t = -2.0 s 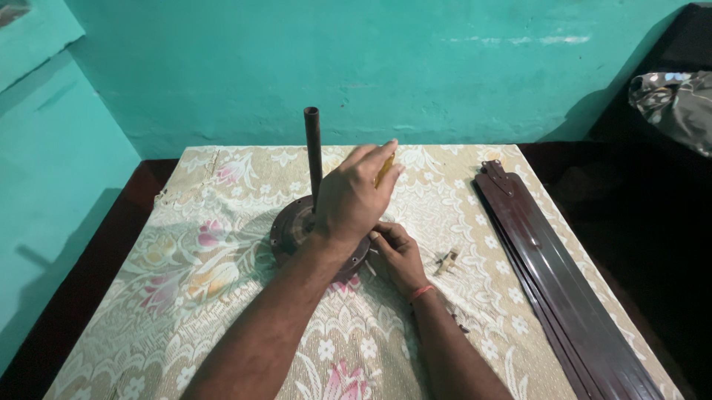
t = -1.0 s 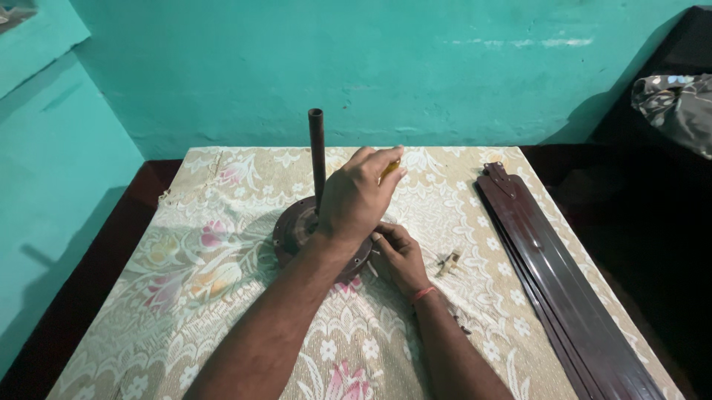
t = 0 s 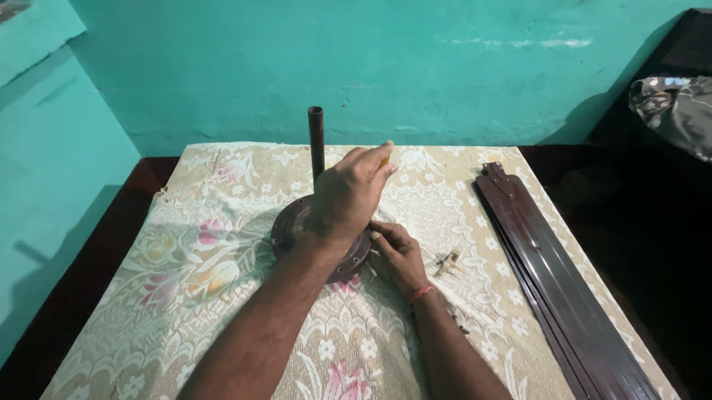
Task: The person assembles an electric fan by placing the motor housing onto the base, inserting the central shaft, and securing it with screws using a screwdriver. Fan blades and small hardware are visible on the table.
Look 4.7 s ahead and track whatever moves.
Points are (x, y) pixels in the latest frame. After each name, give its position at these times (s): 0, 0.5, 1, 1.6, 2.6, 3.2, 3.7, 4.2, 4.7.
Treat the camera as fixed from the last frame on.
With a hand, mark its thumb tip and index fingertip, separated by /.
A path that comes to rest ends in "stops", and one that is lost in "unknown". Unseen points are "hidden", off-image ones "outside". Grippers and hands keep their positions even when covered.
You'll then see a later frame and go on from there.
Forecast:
left hand: (395, 167)/(390, 142) (396, 169)/(391, 143) (400, 172)/(396, 148) (400, 173)/(398, 147) (399, 168)/(393, 143) (402, 165)/(401, 144) (405, 171)/(396, 147) (401, 169)/(396, 149) (407, 172)/(407, 151)

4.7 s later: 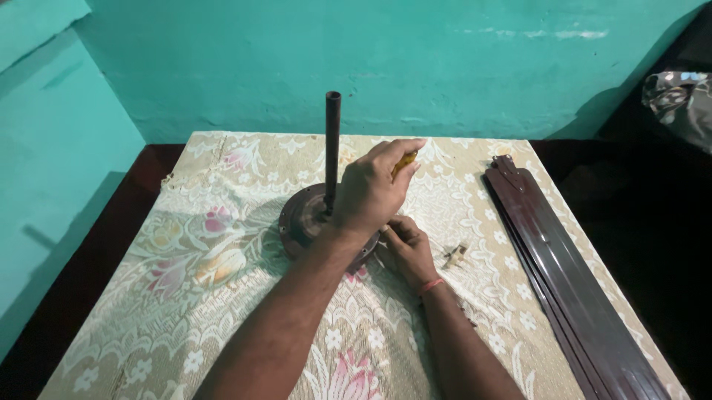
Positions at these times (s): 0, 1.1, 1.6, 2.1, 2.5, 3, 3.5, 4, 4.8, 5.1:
yellow-handled screwdriver: (402, 164) (394, 156) (396, 159) (396, 165) (393, 160) (367, 151) (317, 151) (319, 149) (311, 150) (306, 152)
left hand: (418, 165)/(418, 143) (406, 160)/(405, 130) (411, 162)/(409, 133) (414, 169)/(412, 134) (406, 166)/(409, 130) (379, 156)/(369, 112) (331, 150)/(312, 114) (333, 153)/(313, 120) (325, 155)/(307, 123) (320, 157)/(301, 124)
right hand: (385, 229)/(380, 221) (384, 230)/(379, 219) (385, 230)/(380, 219) (384, 232)/(380, 219) (384, 230)/(380, 218) (387, 212)/(377, 217) (376, 212)/(372, 222) (381, 214)/(374, 222) (378, 234)/(370, 229) (370, 224)/(363, 222)

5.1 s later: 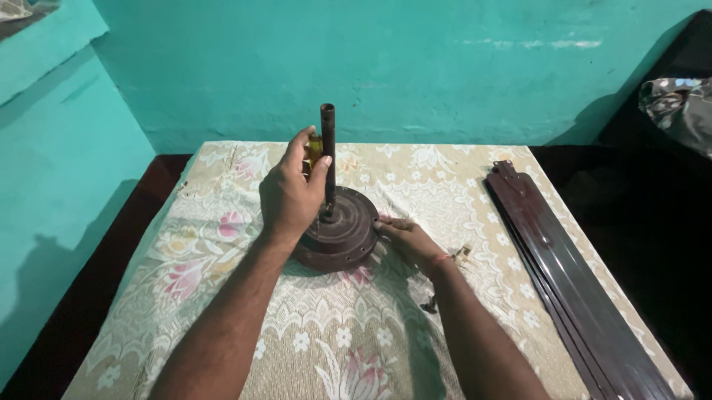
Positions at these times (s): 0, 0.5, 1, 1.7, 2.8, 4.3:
yellow-handled screwdriver: (315, 154) (315, 159) (335, 167) (353, 160) stops
small screw: hidden hidden hidden (447, 265) (386, 221) (375, 226)
left hand: (329, 159)/(310, 128) (329, 161)/(307, 133) (352, 170)/(332, 140) (367, 163)/(353, 136) (366, 156)/(350, 128) (366, 156)/(350, 129)
right hand: (378, 225)/(371, 223) (382, 239)/(379, 229) (394, 228)/(385, 223) (440, 277)/(437, 271) (388, 228)/(384, 220) (381, 232)/(378, 226)

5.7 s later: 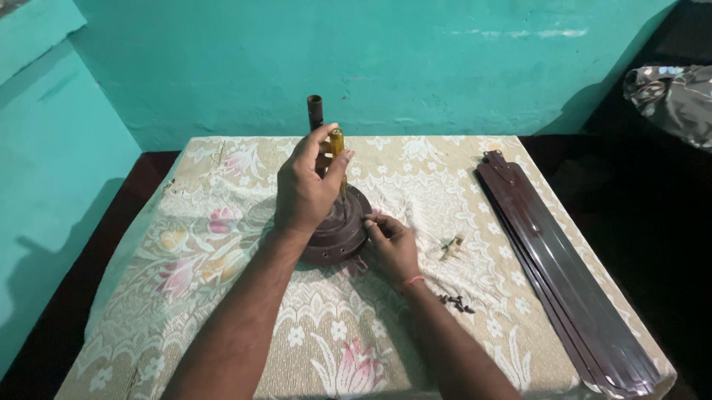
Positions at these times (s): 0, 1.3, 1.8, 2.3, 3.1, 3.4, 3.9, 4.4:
yellow-handled screwdriver: (338, 157) (359, 174) (353, 176) (349, 175) (355, 176) (359, 174) (361, 172) (372, 171)
left hand: (349, 153)/(335, 125) (366, 166)/(351, 141) (359, 167)/(344, 141) (354, 166)/(339, 141) (358, 166)/(345, 140) (362, 167)/(349, 140) (365, 164)/(352, 137) (382, 167)/(369, 132)

